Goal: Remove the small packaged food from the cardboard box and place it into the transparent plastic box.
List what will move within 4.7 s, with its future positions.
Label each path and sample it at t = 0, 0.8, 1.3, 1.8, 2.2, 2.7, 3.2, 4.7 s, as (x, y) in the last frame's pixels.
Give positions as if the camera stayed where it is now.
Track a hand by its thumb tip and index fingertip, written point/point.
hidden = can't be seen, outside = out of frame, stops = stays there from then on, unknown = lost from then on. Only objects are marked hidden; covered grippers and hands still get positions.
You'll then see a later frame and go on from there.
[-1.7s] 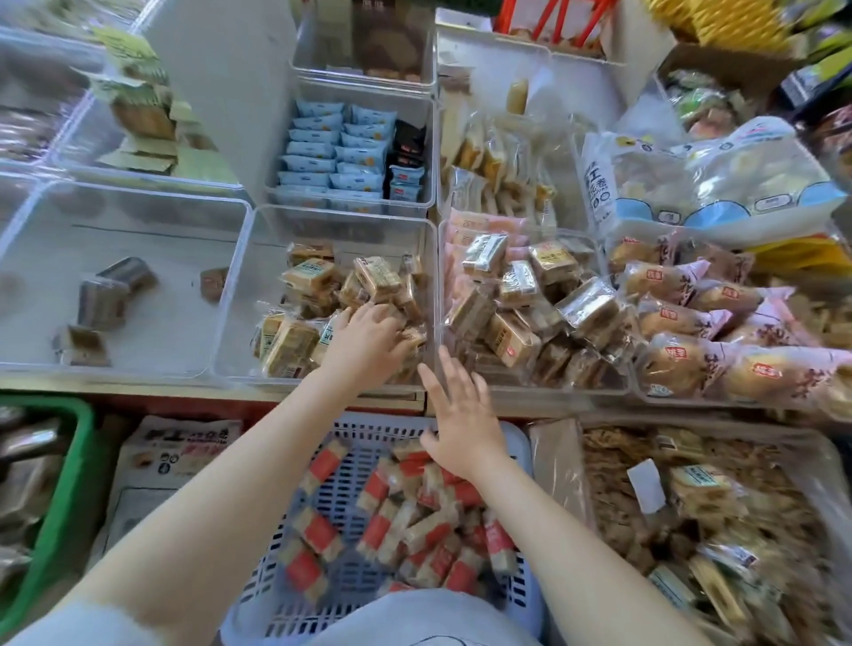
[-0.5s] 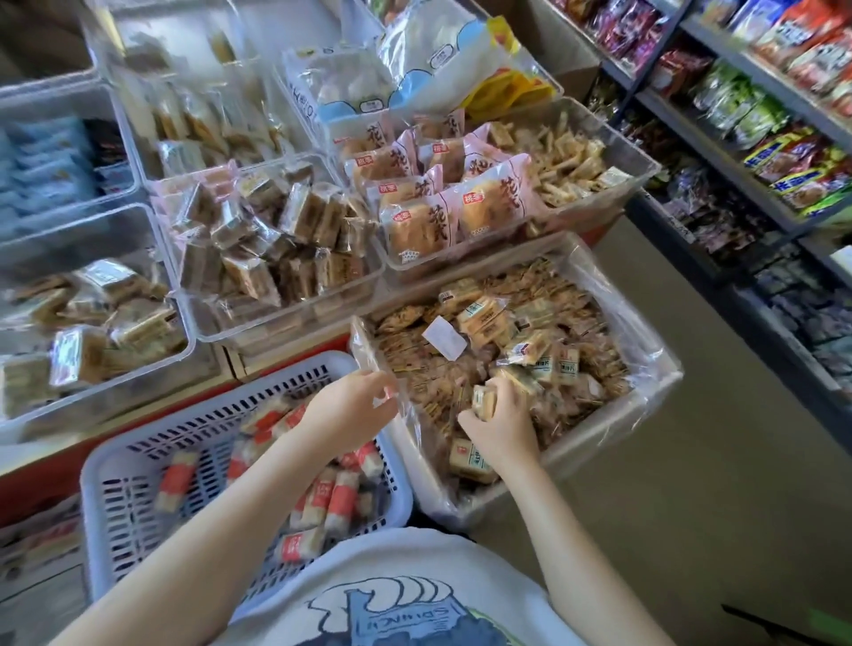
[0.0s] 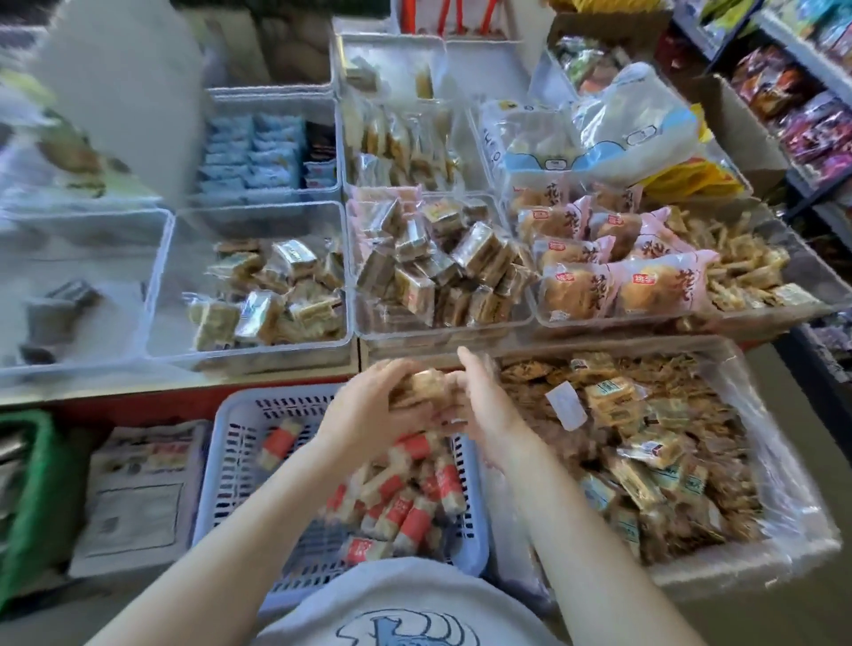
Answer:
small wrapped cake with green label: (421, 389) (309, 319) (250, 283) stops
small wrapped cake with green label: (596, 493) (596, 493) (596, 493) (516, 439) (449, 394) (363, 337) (217, 262) (204, 273)
small wrapped cake with green label: (626, 533) (626, 533) (626, 533) (626, 533) (626, 533) (626, 533) hidden (567, 450)
left hand: (429, 406)/(420, 368) (272, 306)/(249, 271) (390, 399)/(387, 406) (493, 453)/(495, 455) (501, 443)/(502, 432) (374, 342)/(354, 316) (230, 292)/(219, 268) (544, 434)/(532, 419)
right hand: (454, 348)/(428, 389) (337, 375)/(338, 322) (448, 432)/(450, 407) (571, 511)/(590, 463) (587, 486)/(602, 487) (393, 313)/(395, 306) (337, 363)/(333, 324) (550, 470)/(570, 421)

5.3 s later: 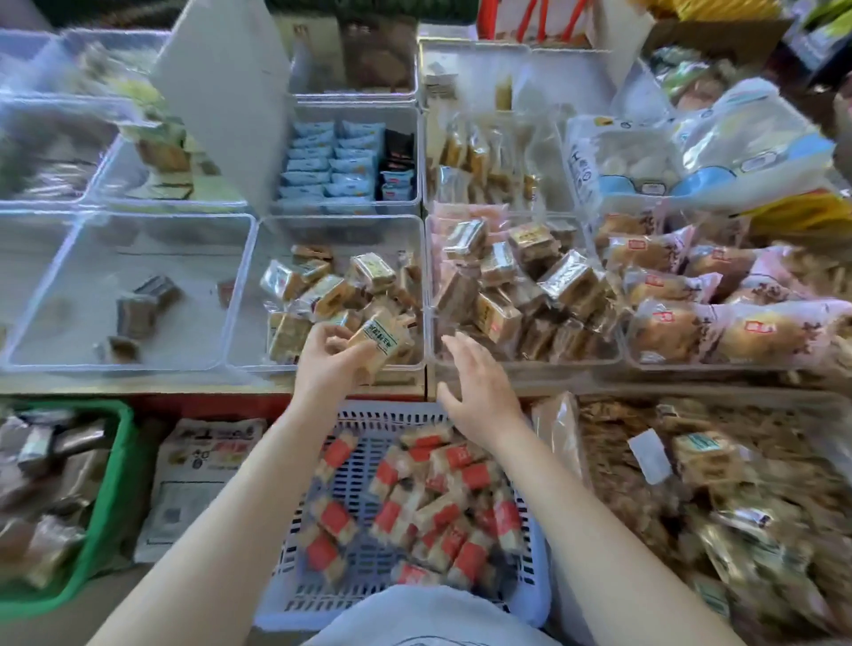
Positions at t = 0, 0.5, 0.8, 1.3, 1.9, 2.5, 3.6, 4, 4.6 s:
small wrapped cake with green label: (381, 337) (337, 263) stops
small wrapped cake with green label: (732, 553) (732, 553) (732, 553) (695, 523) (647, 484) (380, 390) (381, 291) stops
small wrapped cake with green label: (706, 453) (706, 453) (706, 453) (706, 453) (706, 453) (706, 453) (706, 453) (702, 454) (637, 455)
left hand: (375, 344)/(354, 340) (328, 275)/(325, 263) (374, 310)/(380, 308) (586, 467)/(586, 465) (664, 530)/(645, 444) (398, 396)/(370, 370) (478, 398)/(482, 393) (605, 472)/(606, 479) (625, 474)/(623, 408)
right hand: (441, 380)/(445, 334) (422, 398)/(415, 339) (429, 391)/(422, 338) (700, 537)/(728, 509) (688, 492)/(699, 487) (414, 374)/(422, 336) (541, 434)/(534, 441) (719, 491)/(745, 439) (661, 476)/(665, 453)

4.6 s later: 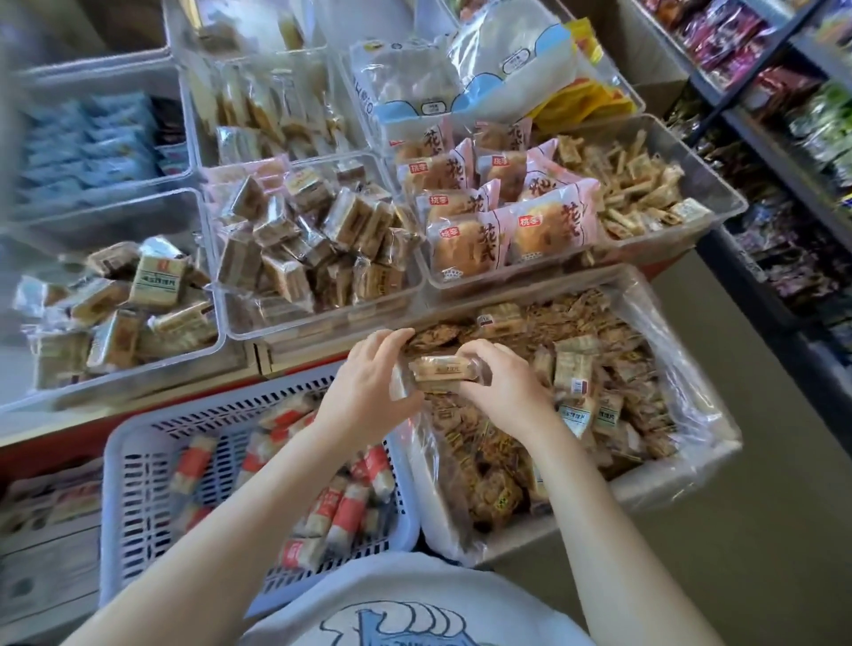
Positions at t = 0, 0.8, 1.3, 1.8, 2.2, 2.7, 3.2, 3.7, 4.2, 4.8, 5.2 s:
small wrapped cake with green label: (443, 369) outside (34, 301) stops
small wrapped cake with green label: hidden (522, 398) (522, 398) (522, 398) (522, 400) (426, 377) (162, 357) (145, 320) (129, 288) stops
small wrapped cake with green label: (546, 474) (546, 474) (546, 474) (546, 474) (546, 474) (546, 474) (546, 474) (546, 474) (546, 474) (528, 453) (516, 439)
left hand: (420, 390)/(410, 329) (30, 329)/outside (122, 358)/(128, 341) (368, 424)/(369, 429) (426, 426)/(429, 426) (420, 418)/(422, 343) (169, 362)/(158, 361) (126, 283)/(100, 238) (184, 338)/(184, 318) (401, 430)/(406, 432) (432, 432)/(435, 416)
right hand: (452, 382)/(455, 359) (204, 394)/(186, 334) (201, 386)/(186, 335) (480, 433)/(488, 411) (531, 423)/(547, 383) (423, 401)/(427, 365) (228, 358)/(228, 312) (248, 382)/(217, 318) (242, 374)/(229, 325) (526, 469)/(563, 440) (508, 453)/(543, 427)

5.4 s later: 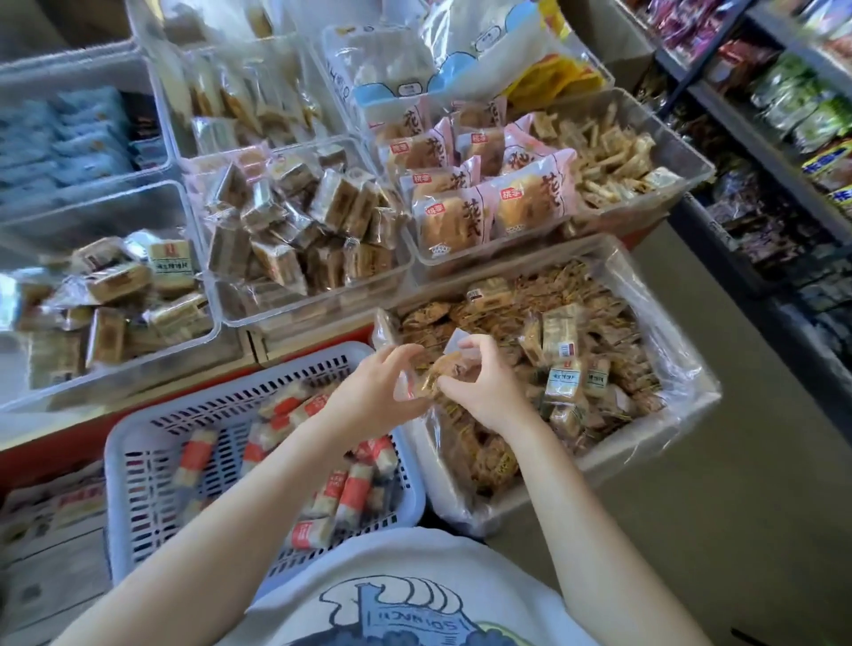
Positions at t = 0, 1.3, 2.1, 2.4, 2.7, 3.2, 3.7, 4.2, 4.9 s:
small wrapped cake with green label: (446, 370) (87, 266) stops
small wrapped cake with green label: (563, 382) (563, 382) (563, 382) (555, 377) (473, 366) (182, 349) (22, 230) (70, 236) (123, 242)
small wrapped cake with green label: (560, 336) (560, 336) (560, 336) (560, 336) (560, 336) (560, 336) (560, 336) (560, 336) (543, 350)
left hand: (430, 399)/(423, 347) (109, 304)/(109, 288) (449, 383)/(449, 380) (464, 387)/(459, 374) (428, 365)/(434, 364) (161, 352)/(156, 359) (4, 239)/outside (140, 271)/(131, 234) (403, 364)/(406, 362)
right hand: (440, 376)/(458, 343) (240, 369)/(208, 308) (542, 385)/(575, 345) (537, 390)/(575, 341) (469, 382)/(487, 347) (222, 347)/(222, 305) (214, 375)/(192, 320) (219, 374)/(196, 322) (541, 377)/(555, 334)

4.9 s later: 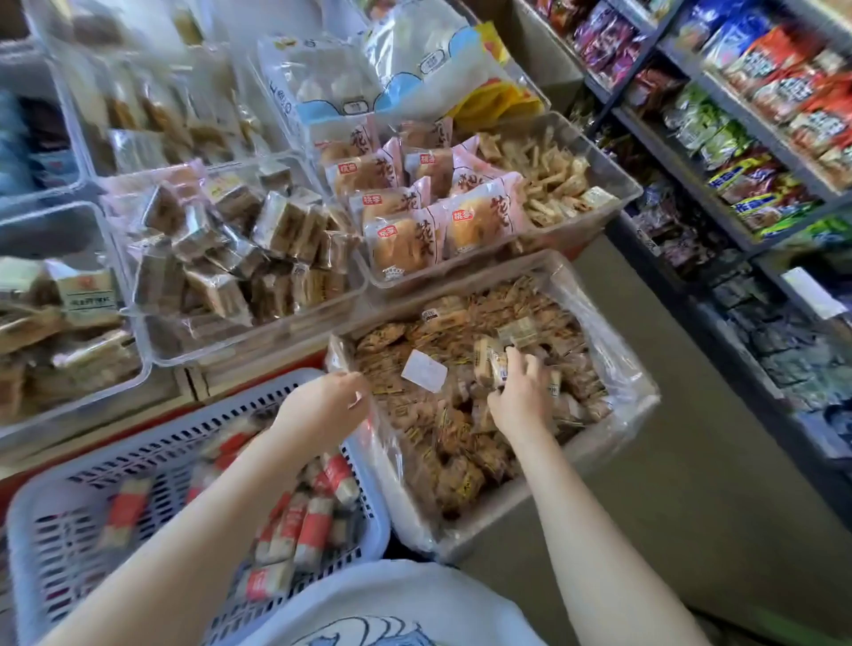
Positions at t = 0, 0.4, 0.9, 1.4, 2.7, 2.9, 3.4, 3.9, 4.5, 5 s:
small wrapped cake with green label: (499, 366) (498, 355) (303, 369) outside outside stops
small wrapped cake with green label: hidden hidden (488, 359) (488, 359) (488, 359) (488, 359) (488, 359) (454, 364) (132, 419) outside
left hand: (362, 394)/(364, 391) (427, 388)/(415, 347) (308, 385)/(302, 338) outside (48, 345)/(51, 322) (228, 378)/(232, 380) (417, 390)/(413, 388) (446, 385)/(426, 330) (149, 426)/(120, 420) outside
right hand: (500, 394)/(510, 351) (484, 363)/(511, 352) (306, 334)/(298, 331) (95, 362)/(93, 318) (139, 369)/(133, 353) (289, 386)/(286, 389) (492, 374)/(505, 375) (459, 364)/(473, 335) (197, 376)/(191, 353) (104, 390)/(125, 347)

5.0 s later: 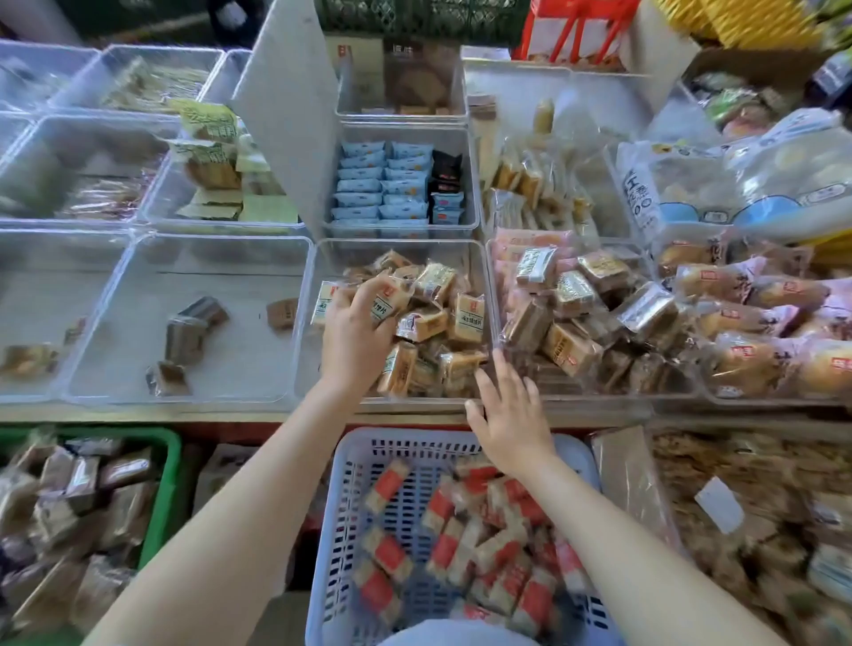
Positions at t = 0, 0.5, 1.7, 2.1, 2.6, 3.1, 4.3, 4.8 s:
small wrapped cake with green label: (386, 300) (419, 293) (413, 299) stops
small wrapped cake with green label: hidden hidden (771, 551) (629, 457) (398, 353) (378, 275) stops
small wrapped cake with green label: (833, 636) (833, 636) (833, 636) (833, 636) hidden hidden (813, 615) (781, 548)
left hand: (391, 319)/(385, 283) (436, 339)/(420, 300) (766, 557)/(751, 498) (656, 475)/(631, 453) (412, 365)/(398, 348) (413, 316)/(386, 283) (750, 557)/(732, 544) (781, 601)/(782, 518)
right hand: (471, 399)/(480, 367) (470, 399)/(477, 372) (798, 543)/(822, 542) (666, 441)/(657, 440) (472, 381)/(476, 348) (473, 383)/(475, 345) (794, 637)/(834, 593) (755, 543)/(760, 534)

